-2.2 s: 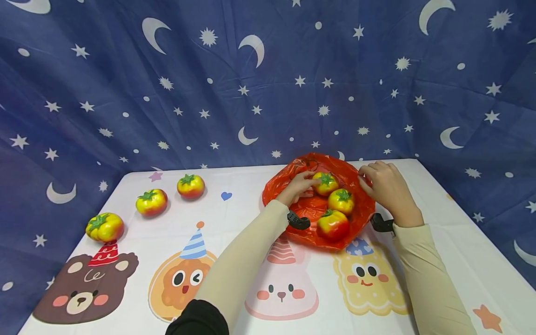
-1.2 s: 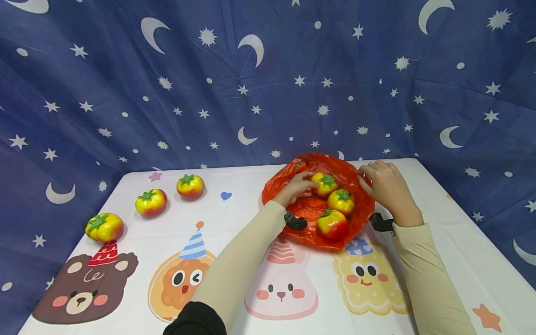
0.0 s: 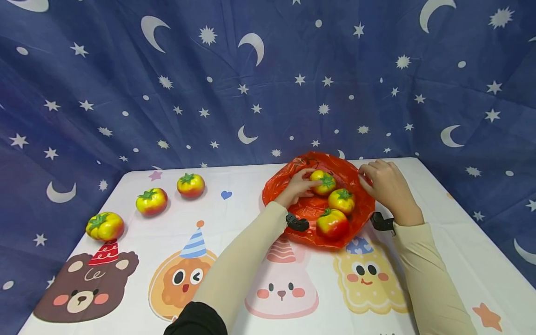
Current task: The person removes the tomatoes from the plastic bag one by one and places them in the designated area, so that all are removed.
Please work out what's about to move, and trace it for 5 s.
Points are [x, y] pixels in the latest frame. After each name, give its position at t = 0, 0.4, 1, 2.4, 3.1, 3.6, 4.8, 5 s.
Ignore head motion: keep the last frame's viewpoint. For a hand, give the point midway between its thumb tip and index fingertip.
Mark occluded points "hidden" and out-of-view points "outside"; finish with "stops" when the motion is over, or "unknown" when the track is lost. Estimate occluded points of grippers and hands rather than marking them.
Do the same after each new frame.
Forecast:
yellow-red tomato: [322, 182] [321, 183] [318, 182] [302, 175] [284, 169] [271, 169] [245, 170] [241, 171]
left hand: [318, 175] [318, 176] [314, 174] [295, 168] [277, 164] [264, 163] [236, 165] [233, 166]

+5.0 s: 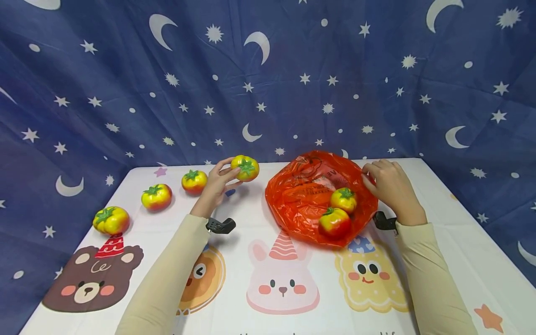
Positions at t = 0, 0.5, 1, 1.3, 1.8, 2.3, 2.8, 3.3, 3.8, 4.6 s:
yellow-red tomato: [245, 168] [237, 173] [234, 177] [234, 179] [233, 182] [231, 183] [231, 183] [229, 184] stops
left hand: [237, 164] [229, 166] [226, 172] [225, 174] [224, 176] [223, 178] [221, 178] [219, 179] [218, 181] [215, 182]

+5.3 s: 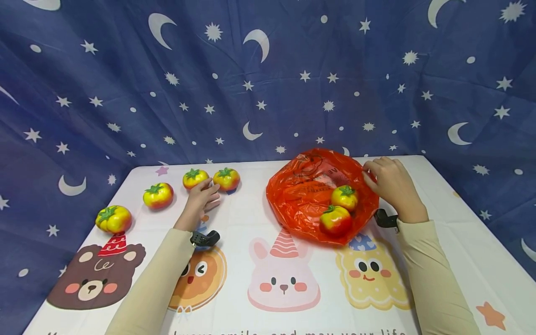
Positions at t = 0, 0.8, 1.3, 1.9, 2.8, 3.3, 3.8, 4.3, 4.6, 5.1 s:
left hand: [213, 182] [209, 180] [204, 177] [207, 171] [224, 170] [237, 171] [253, 175] [266, 177] [274, 178] [288, 182]

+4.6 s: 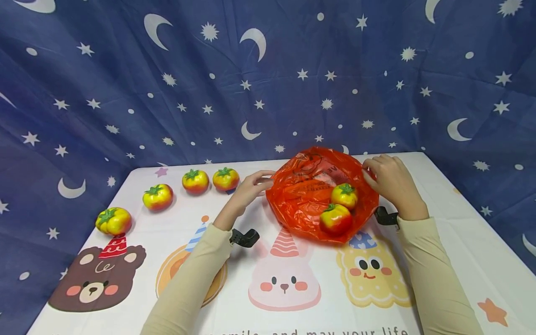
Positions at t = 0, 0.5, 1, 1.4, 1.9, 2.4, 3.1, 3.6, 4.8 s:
left hand: [273, 178] [287, 181] [301, 182] [311, 185] [321, 192] [330, 201] [330, 208] [331, 211] [334, 212]

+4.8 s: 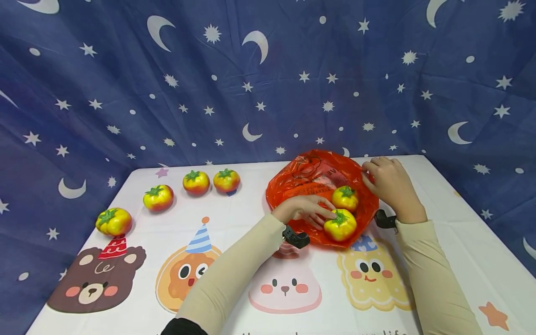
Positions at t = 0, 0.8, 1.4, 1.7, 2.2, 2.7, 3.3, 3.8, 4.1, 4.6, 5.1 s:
yellow-red tomato: [340, 224] [339, 223] [334, 220] [331, 219] [326, 214] [318, 208] [305, 202] [289, 198] [280, 196] [264, 194] [248, 193]
left hand: [334, 214] [334, 215] [330, 212] [328, 210] [321, 204] [313, 198] [299, 192] [283, 189] [273, 188] [256, 187] [238, 187]

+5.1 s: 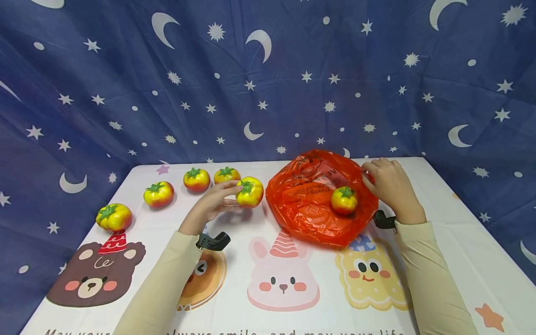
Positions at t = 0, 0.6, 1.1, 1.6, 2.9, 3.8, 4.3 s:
yellow-red tomato: [249, 192] [226, 192] [211, 194] [197, 200] [160, 213] [151, 216] [153, 216]
left hand: [239, 185] [216, 185] [199, 189] [185, 194] [149, 210] [138, 213] [140, 213]

